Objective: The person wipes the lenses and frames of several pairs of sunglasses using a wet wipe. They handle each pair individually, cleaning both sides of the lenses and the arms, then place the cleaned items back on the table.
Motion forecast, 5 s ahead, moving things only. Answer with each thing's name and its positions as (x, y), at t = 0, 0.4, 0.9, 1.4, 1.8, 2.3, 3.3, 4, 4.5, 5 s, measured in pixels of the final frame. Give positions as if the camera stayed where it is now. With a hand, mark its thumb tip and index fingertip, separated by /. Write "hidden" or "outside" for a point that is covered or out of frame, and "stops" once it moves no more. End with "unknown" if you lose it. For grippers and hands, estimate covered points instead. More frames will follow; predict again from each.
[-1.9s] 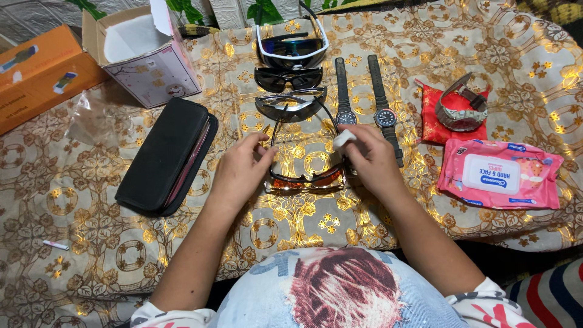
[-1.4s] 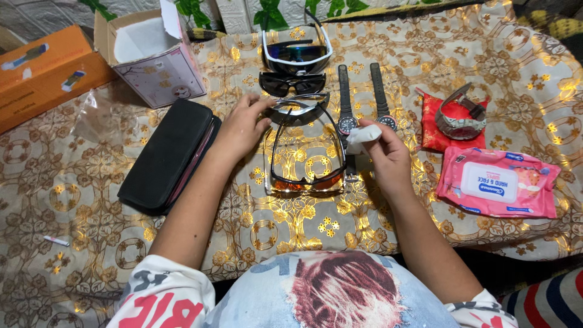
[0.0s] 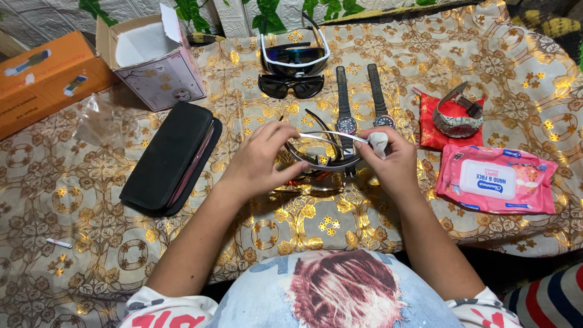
gray-framed sunglasses with dark lenses: (322, 160) (322, 175) (324, 182) (335, 140) (338, 131) (332, 124) (334, 104) (334, 109) (333, 123) (331, 118)
white wet wipe: (378, 142) (374, 152) (386, 144) (393, 142) (389, 137) (386, 132) (354, 106) (337, 127) (350, 109) (351, 106)
left hand: (303, 166)/(294, 139) (299, 154)/(297, 139) (284, 143)/(287, 130) (277, 140)/(288, 125) (286, 138)/(292, 127) (285, 125)/(289, 115) (298, 139)/(299, 128) (312, 153)/(311, 140) (314, 157)/(315, 145) (314, 158)/(314, 145)
right hand: (358, 144)/(362, 136) (358, 148)/(364, 142) (373, 145)/(372, 128) (396, 123)/(376, 118) (390, 115)/(376, 110) (396, 109)/(378, 101) (336, 143)/(329, 125) (335, 141)/(335, 137) (350, 126)/(349, 107) (344, 121)/(347, 107)

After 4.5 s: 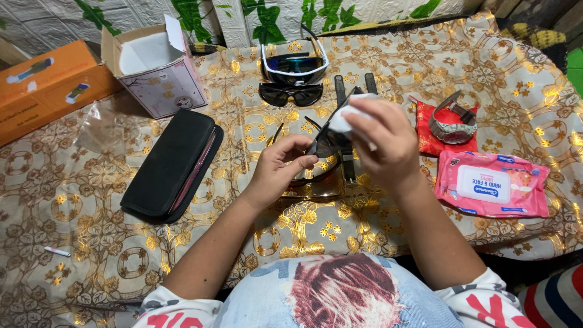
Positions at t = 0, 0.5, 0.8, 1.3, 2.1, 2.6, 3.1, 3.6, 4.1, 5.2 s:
gray-framed sunglasses with dark lenses: (332, 128) (330, 123) (338, 112) (342, 139) (352, 117) (341, 131) (343, 134) (344, 137) (337, 142) (336, 145)
white wet wipe: (350, 113) (350, 110) (333, 129) (363, 104) (332, 124) (376, 97) (373, 102) (379, 102) (366, 115) (358, 122)
left hand: (314, 161)/(315, 149) (314, 162)/(314, 149) (313, 161)/(315, 149) (316, 172)/(318, 161) (311, 165)/(314, 155) (307, 168)/(307, 158) (309, 172)/(309, 161) (307, 174)/(308, 163) stops
right hand: (350, 129)/(348, 111) (344, 125)/(346, 111) (328, 164)/(315, 147) (377, 114)/(365, 97) (323, 160)/(316, 145) (386, 105)/(380, 91) (381, 115)/(375, 98) (387, 117)/(382, 99) (361, 142)/(365, 118) (357, 150)/(352, 129)

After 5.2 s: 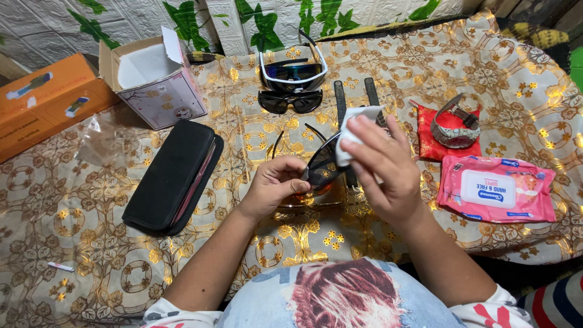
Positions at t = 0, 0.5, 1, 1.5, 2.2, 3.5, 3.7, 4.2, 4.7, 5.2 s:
gray-framed sunglasses with dark lenses: (333, 153) (346, 135) (336, 143) (334, 143) (342, 152) (310, 163) (306, 167) (302, 166) (323, 162) (323, 166)
white wet wipe: (353, 132) (326, 148) (374, 117) (384, 121) (386, 124) (329, 144) (329, 143) (322, 147) (356, 133) (367, 144)
left hand: (306, 187)/(306, 175) (308, 180)/(312, 170) (301, 179)/(303, 169) (296, 182)/(300, 171) (305, 202)/(322, 152) (319, 178)/(306, 139) (318, 179)/(305, 139) (314, 181)/(308, 140) (316, 180)/(307, 142) (316, 184)/(314, 157)
right hand: (353, 160)/(347, 140) (323, 180)/(310, 166) (377, 142)/(377, 109) (384, 134)/(387, 114) (381, 137)/(384, 123) (341, 183)/(322, 152) (345, 172)/(321, 147) (333, 180)/(311, 155) (374, 161)/(363, 128) (371, 151)/(371, 130)

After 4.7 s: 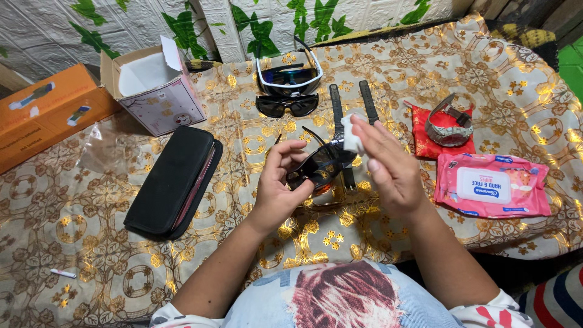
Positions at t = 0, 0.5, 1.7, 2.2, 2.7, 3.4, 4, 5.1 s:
gray-framed sunglasses with dark lenses: (321, 164) (320, 167) (274, 144) (314, 170) (304, 163) (287, 151) (302, 170) (255, 155)
white wet wipe: (352, 134) (363, 145) (386, 127) (351, 155) (357, 154) (378, 144) (351, 162) (373, 159)
left hand: (314, 181)/(304, 144) (314, 185)/(311, 159) (263, 162)/(252, 140) (302, 181)/(297, 160) (288, 175)/(280, 157) (274, 160)/(267, 141) (284, 177)/(288, 155) (254, 150)/(243, 132)
right hand: (370, 162)/(358, 129) (368, 152)/(367, 131) (394, 134)/(396, 112) (357, 161)/(348, 137) (360, 157)/(354, 136) (378, 152)/(377, 131) (358, 169)/(350, 150) (373, 158)/(368, 143)

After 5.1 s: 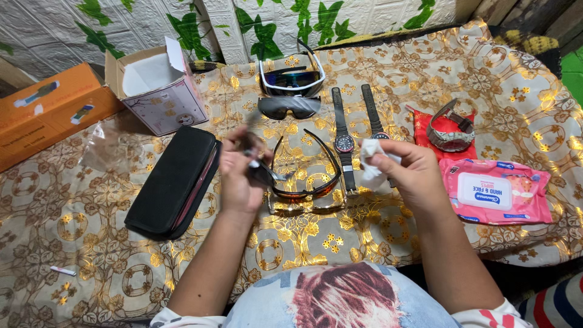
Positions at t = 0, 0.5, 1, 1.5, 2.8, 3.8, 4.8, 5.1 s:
gray-framed sunglasses with dark lenses: (257, 157) (258, 149) (276, 156) (293, 167) (290, 166) (291, 165) (288, 166) (298, 172)
white wet wipe: (374, 161) (347, 154) (306, 198) (350, 173) (345, 178) (344, 183) (323, 182) (289, 211)
left hand: (256, 151)/(245, 133) (260, 154)/(256, 133) (278, 157)/(282, 155) (295, 167)/(295, 155) (292, 163)/(287, 151) (294, 164)/(293, 149) (286, 161)/(306, 147) (294, 173)/(299, 138)
right hand: (374, 160)/(369, 145) (359, 160)/(350, 141) (315, 206)/(307, 190) (354, 180)/(350, 159) (351, 181)/(348, 163) (348, 186)/(347, 170) (334, 187)/(336, 168) (302, 216)/(298, 208)

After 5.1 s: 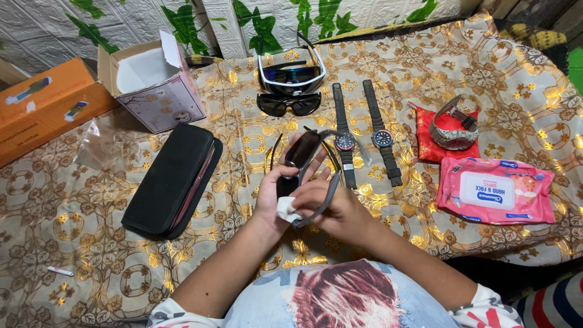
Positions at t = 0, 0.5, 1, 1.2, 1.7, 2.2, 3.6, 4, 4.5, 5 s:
gray-framed sunglasses with dark lenses: (297, 169) (301, 174) (301, 173) (301, 172) (299, 170) (299, 173) (307, 176) stops
white wet wipe: (288, 209) (287, 188) (286, 184) (283, 194) (290, 184) (300, 158) (315, 155) (310, 164) (311, 162) (356, 149)
left hand: (293, 171)/(298, 135) (256, 151)/(313, 140) (252, 147)/(311, 137) (253, 148)/(311, 139) (272, 151)/(306, 144) (284, 155)/(298, 150) (295, 183)/(319, 151) (295, 183)/(319, 155) (297, 187)/(323, 153) (294, 187)/(318, 146)
right hand: (301, 214)/(297, 206) (306, 206)/(291, 186) (304, 203)/(286, 182) (302, 214)/(283, 195) (309, 199)/(294, 179) (313, 186)/(303, 157) (320, 176)/(317, 151) (320, 184)/(309, 164) (328, 186)/(311, 163) (364, 159)/(360, 143)

